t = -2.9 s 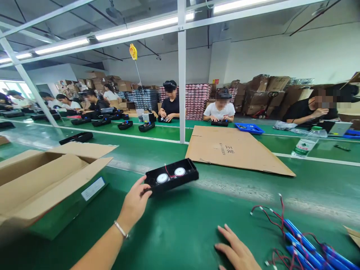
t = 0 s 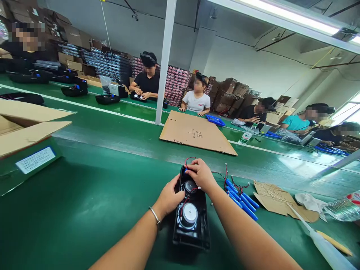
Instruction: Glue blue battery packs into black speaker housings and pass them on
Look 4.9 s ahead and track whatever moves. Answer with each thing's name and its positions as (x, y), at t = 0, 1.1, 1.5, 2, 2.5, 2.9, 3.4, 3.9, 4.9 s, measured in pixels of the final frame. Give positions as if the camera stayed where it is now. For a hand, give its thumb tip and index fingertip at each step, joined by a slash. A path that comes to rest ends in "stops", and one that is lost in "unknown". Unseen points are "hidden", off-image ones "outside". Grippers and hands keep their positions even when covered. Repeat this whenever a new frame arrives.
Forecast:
translucent glue squeeze bottle: (329, 251) (297, 194) (244, 167) (226, 168) (211, 165) (210, 164) (205, 163) (205, 165) (206, 167)
left hand: (183, 192)/(183, 174) (181, 181)/(181, 175) (183, 183)/(182, 176) stops
right hand: (187, 171)/(185, 166) (297, 204)/(312, 196) (254, 171)/(260, 157) (218, 170)/(234, 155) (199, 167)/(213, 153) (197, 167)/(212, 153) (193, 167)/(205, 153) (192, 168)/(205, 153) (194, 172)/(206, 156)

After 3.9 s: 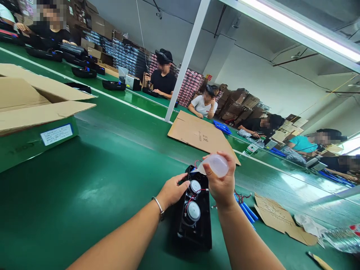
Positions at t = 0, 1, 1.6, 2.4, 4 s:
black speaker housing: (195, 207) (194, 207) (191, 206) (190, 205) (204, 109)
translucent glue squeeze bottle: (214, 166) (215, 168) (219, 170) (230, 171) hidden
left hand: (188, 183)/(188, 175) (188, 182)/(186, 175) (186, 182)/(184, 175) (186, 183)/(184, 175) (175, 174)/(173, 172)
right hand: (204, 166)/(218, 154) (205, 170)/(220, 157) (208, 171)/(223, 159) (219, 169)/(235, 161) (195, 151)/(197, 141)

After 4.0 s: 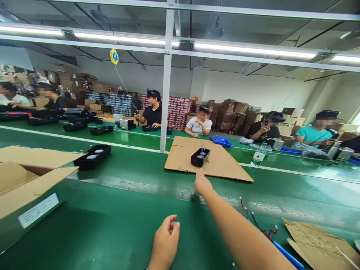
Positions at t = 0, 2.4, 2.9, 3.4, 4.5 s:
black speaker housing: (93, 156) (176, 197) (222, 252) outside outside
left hand: (177, 224)/(175, 219) (163, 218)/(161, 219) (169, 244)/(175, 231) (174, 232)/(174, 217) (175, 249)/(170, 221)
right hand: (196, 182)/(196, 170) (182, 200)/(177, 197) unknown

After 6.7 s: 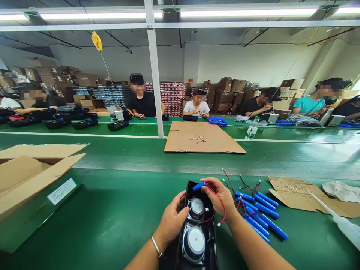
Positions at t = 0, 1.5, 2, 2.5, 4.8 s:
black speaker housing: (196, 227) (195, 225) (191, 219) (192, 228) hidden
blue battery pack with red wire: (199, 186) (191, 190) (176, 191) stops
translucent glue squeeze bottle: (348, 227) (348, 227) (348, 227) (318, 204) (158, 195)
left hand: (189, 208)/(187, 192) (185, 214)/(186, 194) (181, 207)/(179, 191) (181, 202)/(182, 203) unknown

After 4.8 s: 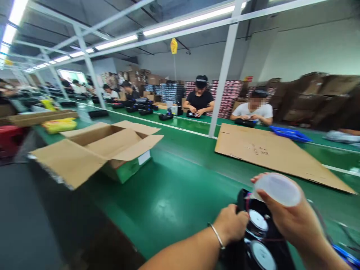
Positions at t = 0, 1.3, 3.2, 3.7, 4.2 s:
black speaker housing: hidden (248, 240) (224, 210) (226, 203) (250, 138)
blue battery pack with red wire: (248, 197) (248, 197) (248, 197) (226, 171) (244, 131)
translucent glue squeeze bottle: (276, 191) (284, 189) outside stops
right hand: (256, 192)/(256, 180) (270, 189)/(270, 179) outside/(331, 269) (241, 229)/(242, 224) unknown

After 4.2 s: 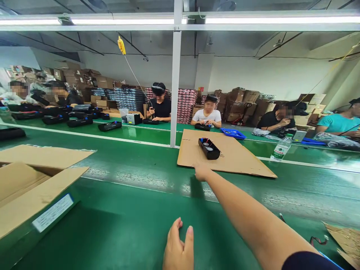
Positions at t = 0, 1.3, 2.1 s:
pile of blue battery packs: outside outside (314, 257)
left hand: (186, 226)/(178, 220) (206, 252)/(202, 239) outside/(309, 247)

